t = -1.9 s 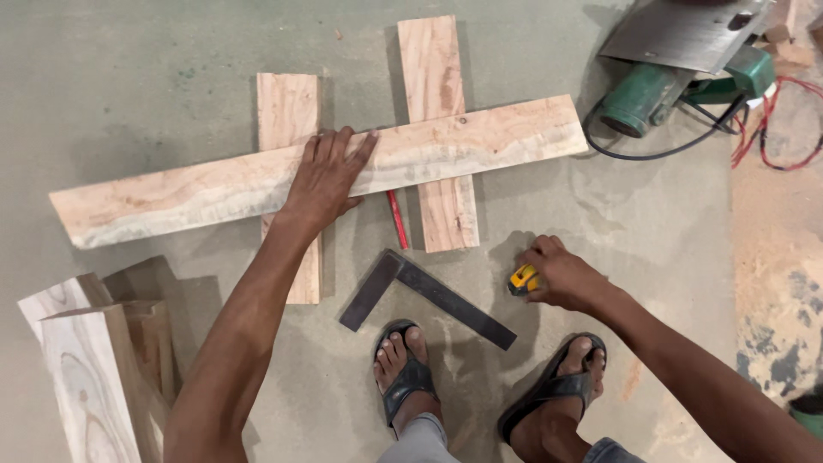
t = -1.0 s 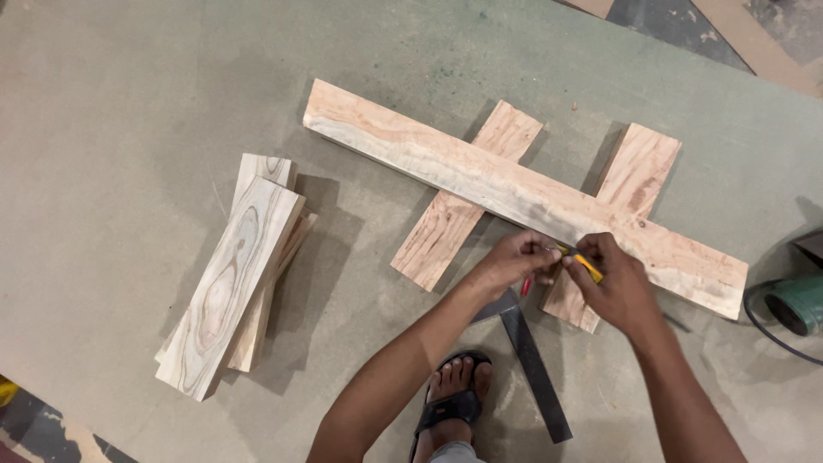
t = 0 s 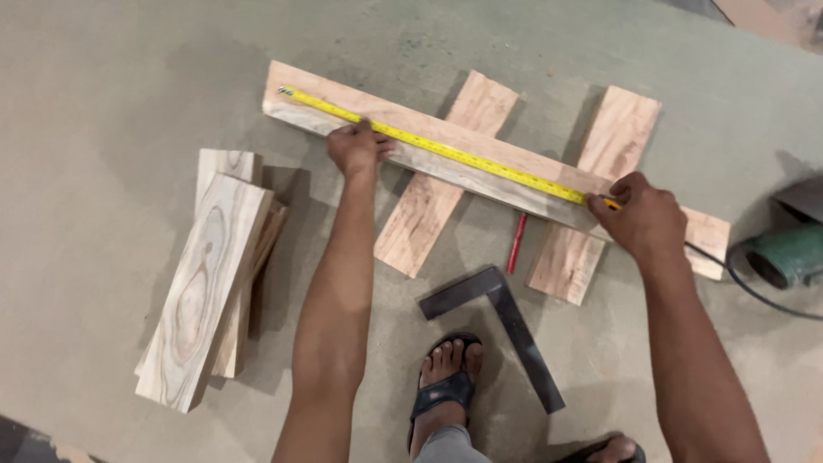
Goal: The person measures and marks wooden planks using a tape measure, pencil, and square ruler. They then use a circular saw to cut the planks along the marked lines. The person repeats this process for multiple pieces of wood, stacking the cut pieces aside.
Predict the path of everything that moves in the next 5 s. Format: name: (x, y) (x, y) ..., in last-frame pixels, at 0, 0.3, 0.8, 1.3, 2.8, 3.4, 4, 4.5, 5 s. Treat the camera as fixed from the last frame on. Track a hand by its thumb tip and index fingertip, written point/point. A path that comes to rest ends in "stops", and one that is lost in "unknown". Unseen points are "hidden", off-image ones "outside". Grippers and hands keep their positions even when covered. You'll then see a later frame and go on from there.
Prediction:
long wooden plank: (491, 167) (491, 167) (491, 167) (491, 167) (491, 167) (480, 163) (479, 150) stops
yellow and black tape measure: (611, 203) (716, 238) (750, 261) (756, 264) (642, 250) (644, 311) (695, 370) stops
red pencil: (517, 243) (517, 243) (517, 243) (517, 243) (517, 243) (517, 243) (517, 243) (542, 240) (616, 320)
black metal try square: (508, 314) (508, 314) (508, 314) (508, 314) (508, 314) (508, 314) (508, 314) (508, 314) (519, 327)
left hand: (364, 115)/(372, 130) (343, 111)/(343, 121) (343, 108)/(347, 125) (538, 224)/(545, 193) (531, 219)/(531, 183) (516, 197)/(518, 205) (490, 178)/(493, 179) (524, 259)/(509, 256) (524, 300)/(510, 274)
right hand: (588, 201)/(618, 194) (671, 233)/(707, 235) (696, 251)/(727, 258) (694, 250)/(724, 256) (635, 223)/(648, 232) (614, 298)/(644, 303) (668, 263)/(703, 252) (588, 270)/(605, 253) (578, 291)/(592, 271)

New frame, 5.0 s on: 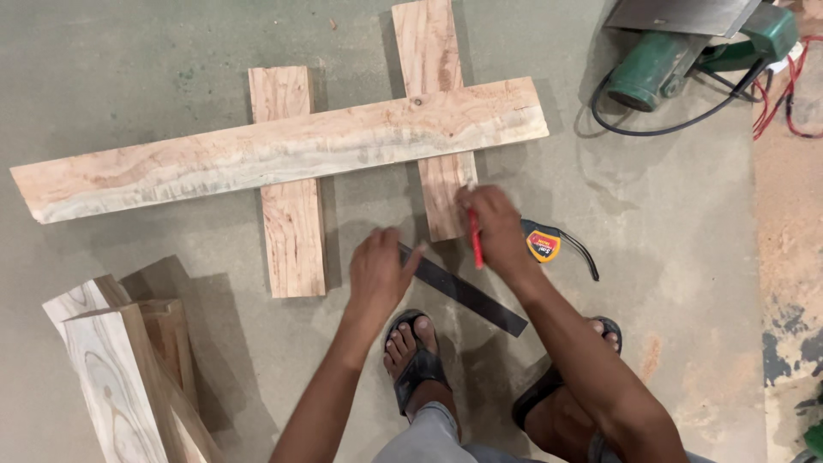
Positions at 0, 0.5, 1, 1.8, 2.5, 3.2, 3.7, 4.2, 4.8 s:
red pencil: (475, 237) (535, 230) (647, 218) (509, 209) (532, 199) (561, 110) (549, 89) (573, 135) (544, 106)
black metal try square: (437, 278) (431, 279) (496, 202) (469, 119) (490, 105) (500, 105) (500, 102) stops
left hand: (425, 253)/(402, 238) (392, 283)/(371, 263) (435, 231)/(412, 207) (434, 112)/(416, 67) (454, 104)/(436, 60) (451, 101)/(439, 65) stops
right hand: (464, 217)/(462, 194) (526, 206)/(534, 190) (625, 163)/(598, 163) (489, 183)/(484, 191) (507, 186)/(494, 187) (530, 125)/(531, 110) (517, 111)/(512, 87) (535, 151)/(528, 134) (519, 130)/(509, 105)

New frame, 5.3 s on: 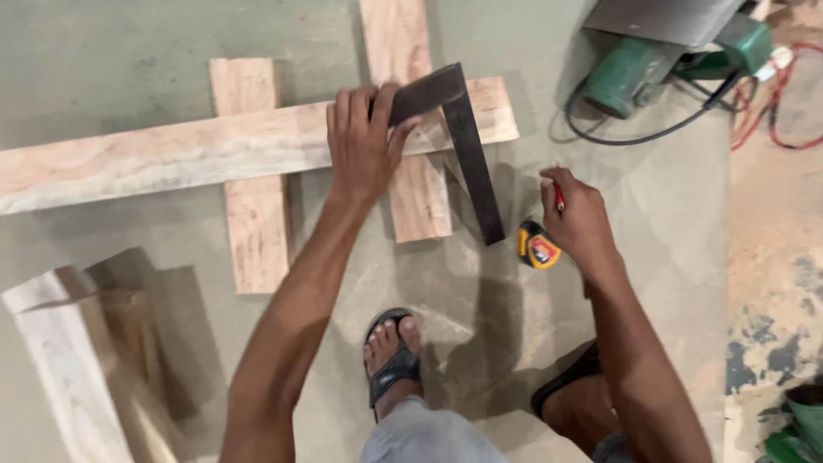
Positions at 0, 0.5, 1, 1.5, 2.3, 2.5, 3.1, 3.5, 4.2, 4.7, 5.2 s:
yellow and black tape measure: (539, 247) (543, 222) (398, 207) (487, 142) (501, 125) (506, 118) (523, 111) (517, 113) (519, 117) (520, 124) (457, 231)
red pencil: (559, 197) (568, 183) (397, 159) (516, 85) (551, 60) (546, 62) (537, 71) (534, 71) (537, 72) (535, 77) (481, 183)
black metal try square: (462, 121) (411, 172) (397, 186) stops
left hand: (414, 121)/(389, 87) (371, 208)/(340, 198) (388, 183)/(390, 180) (103, 171)/(116, 167) (135, 158)/(159, 163) (132, 160)/(155, 167) (132, 168)/(145, 179) (130, 168)/(144, 178) (127, 167)/(143, 177) (129, 163)/(147, 170) (413, 225)/(415, 217)
right hand: (538, 187)/(541, 169) (535, 239)/(552, 193) (401, 202)/(397, 172) (500, 123)/(522, 107) (526, 111)/(548, 99) (522, 112)/(547, 98) (509, 113)/(536, 103) (508, 114)/(535, 103) (511, 116)/(538, 107) (505, 120)/(529, 108) (465, 202)/(473, 202)

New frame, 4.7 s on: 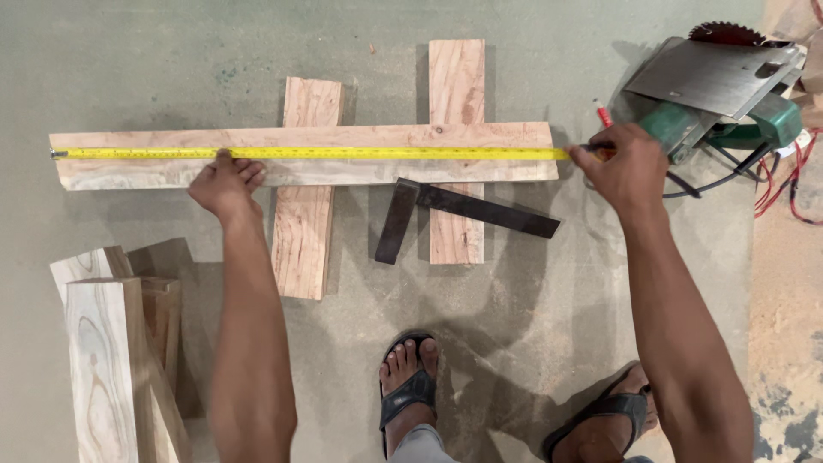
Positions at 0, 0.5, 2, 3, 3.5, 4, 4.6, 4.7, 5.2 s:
yellow and black tape measure: (597, 152) (521, 243) hidden (561, 283) stops
red pencil: (603, 116) (537, 204) (584, 229) (540, 170) (538, 174) (537, 193) (555, 229) (588, 219) (589, 252)
black metal try square: (450, 202) (450, 202) (516, 147) (513, 151) (515, 149) (515, 152) (518, 147) (521, 145) (492, 310)
left hand: (222, 147)/(235, 156) (472, 236)/(475, 229) (490, 117)/(486, 84) (487, 129)/(478, 95) (489, 126)/(479, 91) (488, 126)/(478, 91) (489, 126)/(477, 96) (495, 123)/(481, 89) (463, 300)/(452, 263)
right hand: (570, 151)/(594, 143) (527, 220)/(532, 222) (569, 221)/(601, 185) (561, 149)/(559, 128) (560, 159)/(553, 137) (558, 174)/(555, 150) (564, 202)/(558, 187) (589, 200)/(583, 182) (621, 249)/(622, 243)

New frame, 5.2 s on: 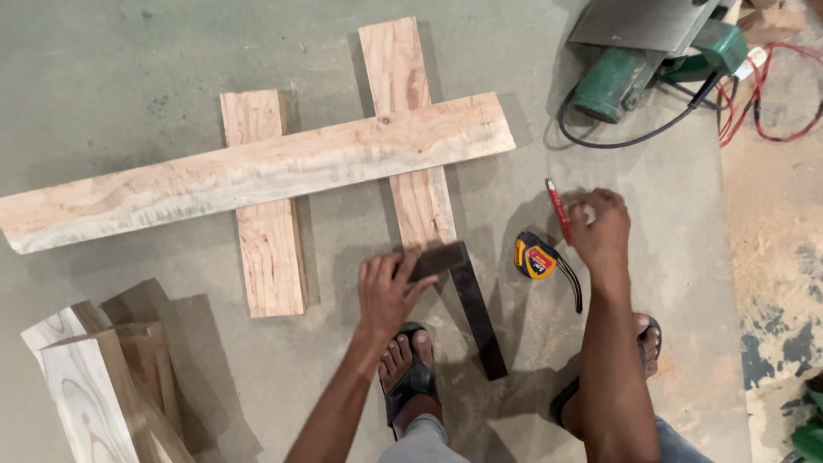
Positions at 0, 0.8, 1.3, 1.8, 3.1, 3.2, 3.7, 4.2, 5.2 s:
long wooden plank: (260, 171) (260, 171) (245, 164) (242, 169) (239, 97) (240, 96) (250, 142) (230, 146) (232, 151)
green circular saw: (646, 46) (638, 35) (707, 13) (569, 213) (639, 190) (636, 191) (622, 207) (553, 166) (531, 153)
left hand: (436, 281)/(418, 247) (366, 169)/(378, 117) (369, 156)/(376, 108) (370, 161)/(393, 119) (424, 48)/(402, 57) (421, 47)/(397, 57) (414, 137)/(412, 84) (416, 145)/(417, 84) (414, 142)/(422, 85)
right hand: (579, 203)/(580, 197) (729, 29)/(670, 38) outside (621, 158)/(613, 154) (715, 172)/(695, 167) (710, 175)/(691, 171) (674, 181)/(659, 178) (588, 117)/(583, 120) (563, 86)/(565, 113)

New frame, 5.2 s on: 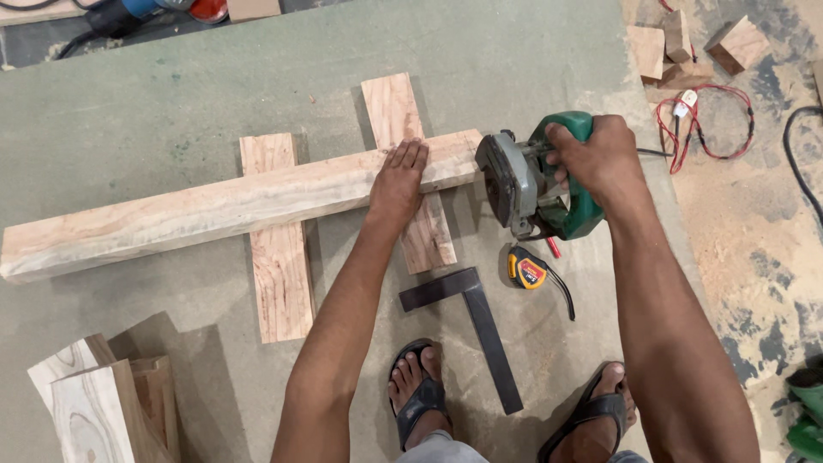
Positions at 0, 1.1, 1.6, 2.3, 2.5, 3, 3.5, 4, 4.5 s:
green circular saw: (538, 180) (537, 178) (536, 179) (537, 178) (537, 177) (533, 174) (531, 170) (531, 166) (528, 162)
right hand: (552, 131)/(556, 152) (550, 132)/(558, 158) (547, 133)/(557, 159) (548, 131)/(559, 154) (546, 130)/(559, 152) (544, 127)/(559, 148) (543, 124)/(557, 144) (544, 120)/(557, 140) (540, 117)/(552, 138)

